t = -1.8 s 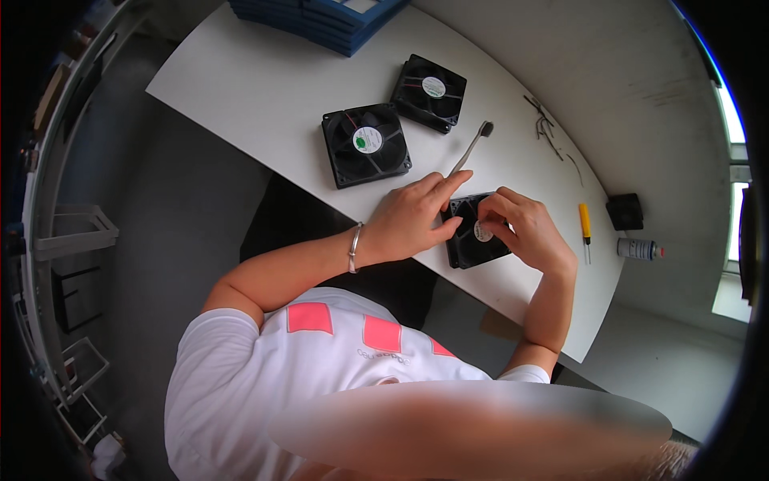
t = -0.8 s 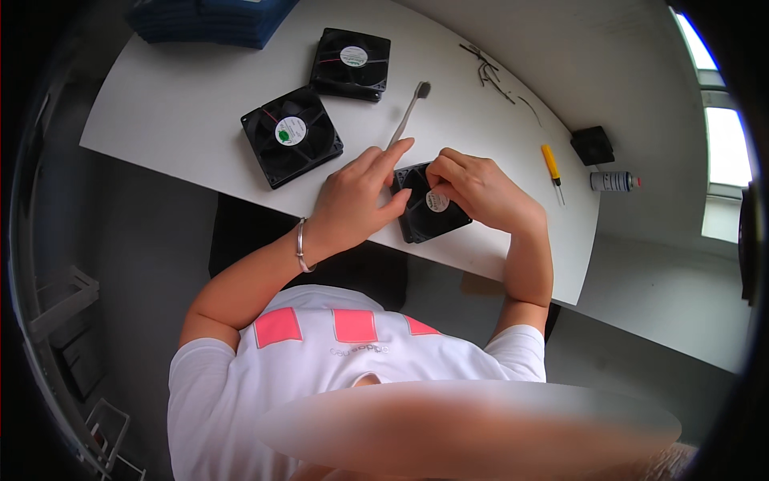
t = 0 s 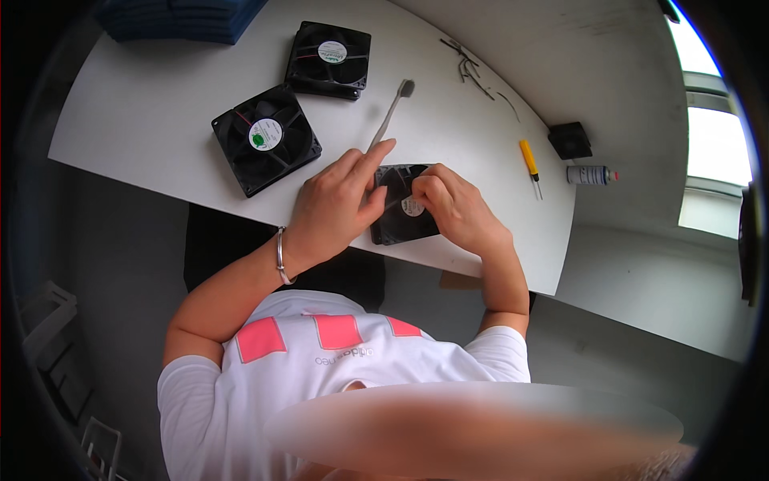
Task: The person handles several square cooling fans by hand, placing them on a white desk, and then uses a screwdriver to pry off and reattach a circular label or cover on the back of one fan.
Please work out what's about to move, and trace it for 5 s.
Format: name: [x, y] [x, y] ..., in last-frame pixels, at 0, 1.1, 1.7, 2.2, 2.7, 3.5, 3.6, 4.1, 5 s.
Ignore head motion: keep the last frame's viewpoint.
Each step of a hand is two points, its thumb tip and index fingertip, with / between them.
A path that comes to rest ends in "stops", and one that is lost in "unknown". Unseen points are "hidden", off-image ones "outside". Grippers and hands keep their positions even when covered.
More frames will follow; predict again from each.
gray toothbrush: [387, 120] [386, 124] [388, 124] [386, 124] [380, 123] [388, 128] [391, 133] stops
left hand: [374, 189]/[391, 138] [379, 199]/[392, 143] [379, 196]/[395, 140] [377, 195]/[393, 141] [374, 196]/[387, 143] [387, 245]/[392, 151] [387, 252]/[395, 159] [382, 244]/[397, 165] [384, 238]/[402, 159]
right hand: [421, 199]/[421, 190] [415, 203]/[417, 194] [423, 203]/[422, 197] [420, 209]/[423, 201] [426, 217]/[422, 207] [415, 203]/[415, 194] [413, 205]/[412, 198] [415, 205]/[407, 197] [466, 208]/[459, 184]

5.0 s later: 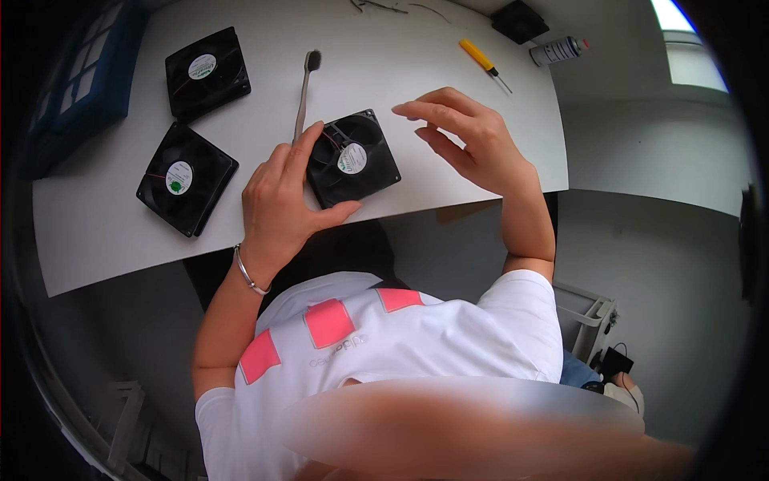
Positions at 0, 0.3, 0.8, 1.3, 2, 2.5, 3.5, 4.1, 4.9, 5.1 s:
gray toothbrush: [302, 108] [315, 103] [315, 104] [317, 103] [324, 111] [319, 111] [303, 116] [309, 113] [323, 113] [323, 111]
left hand: [350, 205]/[326, 123] [352, 198]/[331, 121] [358, 198]/[330, 119] [358, 198]/[330, 119] [353, 210]/[332, 129] [353, 215]/[328, 133] [343, 216]/[320, 137] [339, 206]/[324, 135] [346, 204]/[335, 139] [347, 203]/[334, 139]
right hand: [422, 141]/[399, 120] [467, 219]/[445, 209] [484, 208]/[472, 196] [461, 199]/[452, 185] [382, 165]/[365, 158] [376, 176]/[361, 166] [371, 183]/[358, 166] [382, 166]/[362, 147] [380, 171]/[364, 143] [377, 162]/[360, 134]

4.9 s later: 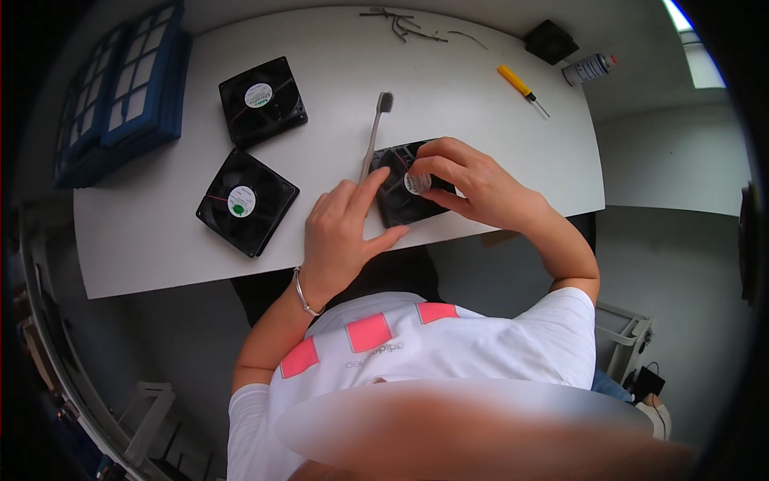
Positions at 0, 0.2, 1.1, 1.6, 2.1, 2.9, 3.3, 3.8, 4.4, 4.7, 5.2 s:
black square cooling fan with white label: [412, 183] [412, 183] [413, 183] [410, 181] [408, 180] [488, 144] [498, 130] [564, 76] [552, 58] [552, 53] [556, 52]
gray toothbrush: [371, 143] [372, 141] [375, 140] [378, 141] [349, 134] [343, 133] [347, 133] [348, 134] [351, 138] [352, 135] [389, 105]
left hand: [396, 229]/[385, 168] [397, 228]/[384, 169] [400, 221]/[387, 168] [402, 222]/[389, 167] [393, 211]/[365, 153] [378, 197]/[359, 155] [380, 199]/[362, 155] [375, 198]/[361, 155] [372, 206]/[364, 163] [371, 204]/[365, 163] [385, 203]/[386, 172]
right hand: [427, 197]/[412, 171] [425, 189]/[408, 163] [424, 170]/[423, 162] [433, 210]/[415, 178] [411, 216]/[404, 155] [490, 177]/[509, 98] [522, 128]/[525, 99] [574, 80]/[570, 56] [519, 73]/[532, 70] [523, 66]/[534, 64] [331, 197]/[263, 167]

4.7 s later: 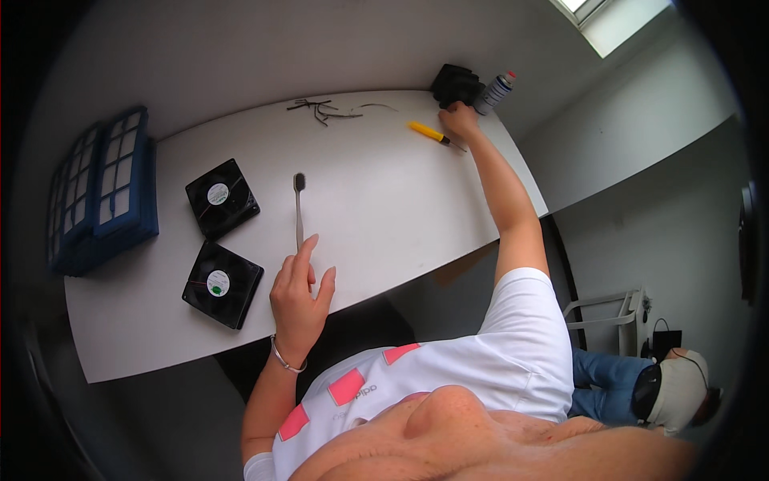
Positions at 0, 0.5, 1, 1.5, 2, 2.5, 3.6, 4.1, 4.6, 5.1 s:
black square cooling fan with green-dot label: [221, 284] [221, 284] [247, 254] [340, 217] [313, 198] [318, 203] [318, 205] [319, 209] [324, 220] [325, 221]
gray toothbrush: [299, 216] [323, 185] [310, 194] [297, 202] [274, 158] [277, 170] [275, 178] [275, 180] [287, 187] [290, 188]
left hand: [328, 272]/[314, 237] [339, 268]/[333, 242] [340, 261]/[338, 249] [328, 254]/[313, 224] [288, 204]/[282, 176] [300, 228]/[289, 191] [306, 230]/[289, 203] [302, 225]/[288, 210] [303, 228]/[292, 230] [304, 231]/[292, 234]
right hand: [440, 115]/[450, 109] [293, 272]/[232, 253] [291, 255]/[219, 221] [353, 240]/[339, 179] [328, 182]/[322, 174] [330, 203]/[323, 189] [334, 220]/[322, 203] [338, 218]/[323, 200] [347, 229]/[330, 215] [348, 232]/[329, 215]

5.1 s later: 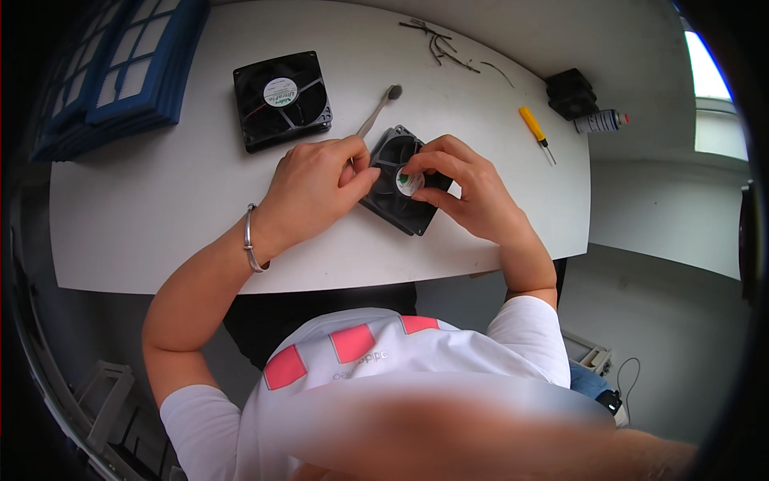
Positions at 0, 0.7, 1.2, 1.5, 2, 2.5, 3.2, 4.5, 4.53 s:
black square cooling fan with green-dot label: [406, 180] [408, 182] [409, 187] [410, 188] [411, 193] [410, 194] [410, 199] [413, 205] [413, 205]
gray toothbrush: [373, 118] [377, 120] [382, 131] [382, 130] [386, 139] [387, 134] [389, 142] [395, 145] [395, 145]
left hand: [370, 176]/[354, 174] [373, 175]/[356, 174] [375, 183]/[354, 185] [375, 182]/[352, 185] [376, 189]/[354, 193] [379, 189]/[357, 188] [377, 195]/[355, 196] [382, 214]/[356, 206] [382, 214]/[356, 205]
right hand: [418, 197]/[408, 172] [418, 198]/[410, 172] [421, 206]/[411, 186] [421, 205]/[413, 180] [424, 208]/[422, 173] [423, 208]/[420, 178] [420, 190]/[420, 178] [422, 212]/[423, 189] [422, 211]/[422, 189]

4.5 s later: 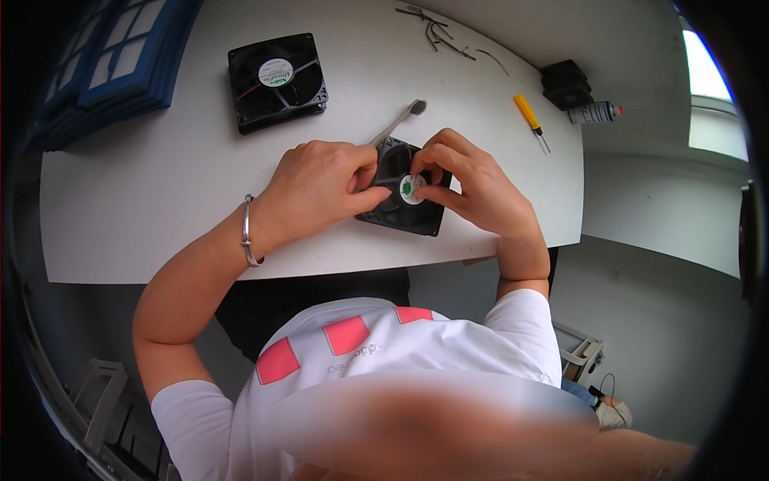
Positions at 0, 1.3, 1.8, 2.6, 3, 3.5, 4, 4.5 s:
black square cooling fan with green-dot label: [408, 188] [406, 192] [406, 191] [402, 181] [394, 184] [383, 179] [406, 199] [399, 192]
gray toothbrush: [390, 127] [385, 124] [386, 121] [381, 106] [371, 95] stops
left hand: [376, 197]/[350, 187] [375, 195]/[356, 183] [374, 193]/[355, 181] [366, 182]/[352, 168] [367, 166]/[351, 151] [351, 223]/[390, 131] [360, 200]/[447, 180] [354, 205]/[370, 180]
right hand: [417, 194]/[418, 172] [422, 194]/[423, 182] [417, 192]/[415, 177] [426, 159]/[432, 134] [402, 166]/[400, 136] [389, 194]/[380, 130] [452, 225]/[365, 174] [420, 227]/[349, 149]

